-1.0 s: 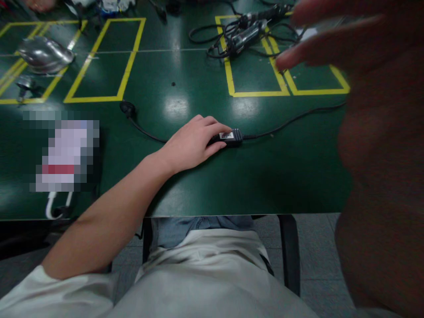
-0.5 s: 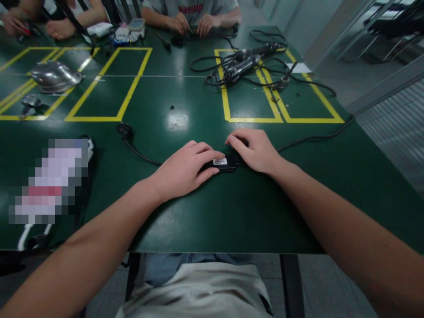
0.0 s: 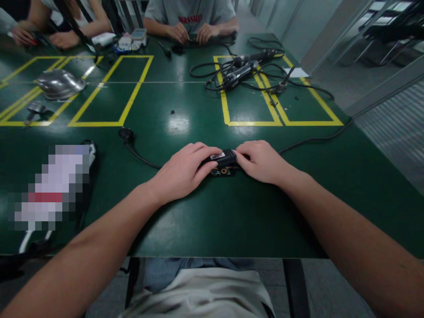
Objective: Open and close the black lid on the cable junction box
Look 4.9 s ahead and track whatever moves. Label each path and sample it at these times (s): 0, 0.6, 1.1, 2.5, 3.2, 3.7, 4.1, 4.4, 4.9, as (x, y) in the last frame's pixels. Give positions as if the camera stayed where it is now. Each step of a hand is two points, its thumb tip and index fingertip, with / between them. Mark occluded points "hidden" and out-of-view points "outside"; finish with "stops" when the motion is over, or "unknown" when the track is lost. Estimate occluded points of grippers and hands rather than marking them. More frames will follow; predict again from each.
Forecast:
black junction box lid with white label: (221, 157) (205, 150) (204, 150) (220, 165) (205, 148) (204, 149) (204, 149) (205, 149) (220, 166)
left hand: (215, 167)/(222, 159) (201, 154)/(190, 166) (205, 155)/(190, 171) (214, 174)/(222, 161) (198, 149)/(194, 154) (203, 154)/(190, 168) (203, 157)/(188, 171) (201, 154)/(198, 147) (214, 173)/(221, 161)
right hand: (229, 154)/(242, 165) (224, 156)/(237, 170) (225, 155)/(243, 169) (228, 151)/(234, 161) (225, 154)/(239, 169) (227, 153)/(246, 167) (225, 156)/(245, 169) (225, 157)/(242, 169) (231, 147)/(237, 160)

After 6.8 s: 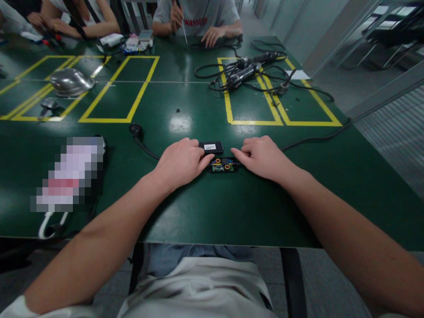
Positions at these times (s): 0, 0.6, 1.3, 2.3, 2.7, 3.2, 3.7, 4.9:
black junction box lid with white label: (211, 148) (221, 145) (220, 148) (211, 149) (212, 149) (226, 165) (219, 151) (213, 150)
left hand: (210, 157)/(198, 164) (214, 153)/(218, 141) (211, 156)/(216, 144) (209, 154)/(193, 168) (207, 156)/(208, 147) (218, 173)/(225, 163) (215, 157)/(215, 146) (211, 153)/(198, 164)
right hand: (229, 151)/(248, 164) (234, 146)/(240, 161) (233, 148)/(241, 162) (231, 151)/(249, 166) (231, 148)/(244, 165) (232, 146)/(239, 160) (233, 147)/(242, 163) (230, 150)/(245, 166)

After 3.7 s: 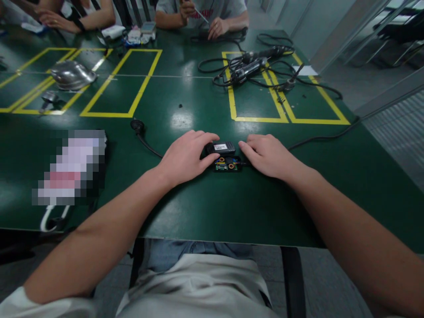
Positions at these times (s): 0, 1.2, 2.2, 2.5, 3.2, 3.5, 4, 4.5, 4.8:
black junction box lid with white label: (221, 148) (215, 146) (215, 146) (217, 144) (224, 144) (232, 162) (230, 162) stops
left hand: (217, 154)/(218, 143) (213, 150)/(200, 161) (214, 150)/(198, 162) (211, 151)/(210, 144) (213, 148)/(217, 138) (220, 166)/(228, 155) stops

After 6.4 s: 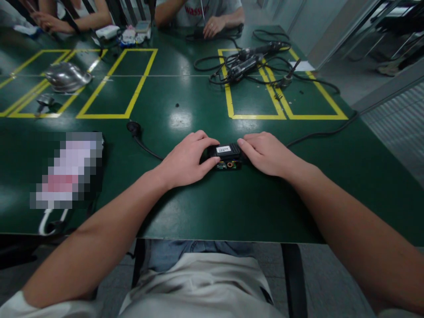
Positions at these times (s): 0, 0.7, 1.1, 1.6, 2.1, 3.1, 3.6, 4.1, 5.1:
black junction box lid with white label: (224, 151) (214, 146) (214, 146) (214, 146) (215, 139) (226, 161) (217, 143) (208, 143) (211, 143)
left hand: (217, 159)/(218, 149) (208, 150)/(192, 165) (209, 149)/(193, 163) (208, 150)/(194, 161) (209, 146)/(214, 137) (221, 167)/(228, 155) (210, 149)/(213, 136) (211, 149)/(197, 163) (207, 148)/(212, 132)
right hand: (234, 141)/(245, 157) (228, 148)/(245, 162) (228, 147)/(247, 161) (229, 148)/(247, 162) (235, 140)/(243, 156) (233, 142)/(242, 157) (233, 142)/(244, 158) (230, 147)/(244, 163) (233, 141)/(245, 158)

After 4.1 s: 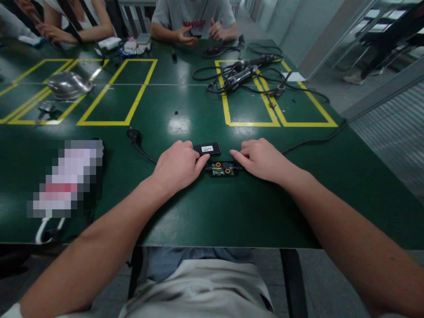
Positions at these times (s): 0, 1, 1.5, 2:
black junction box lid with white label: (207, 149) (210, 150) (224, 165) (227, 165)
left hand: (210, 155)/(196, 169) (206, 155)/(211, 139) (220, 171)/(227, 166) (222, 172)/(229, 165)
right hand: (228, 153)/(242, 168) (231, 147)/(243, 164) stops

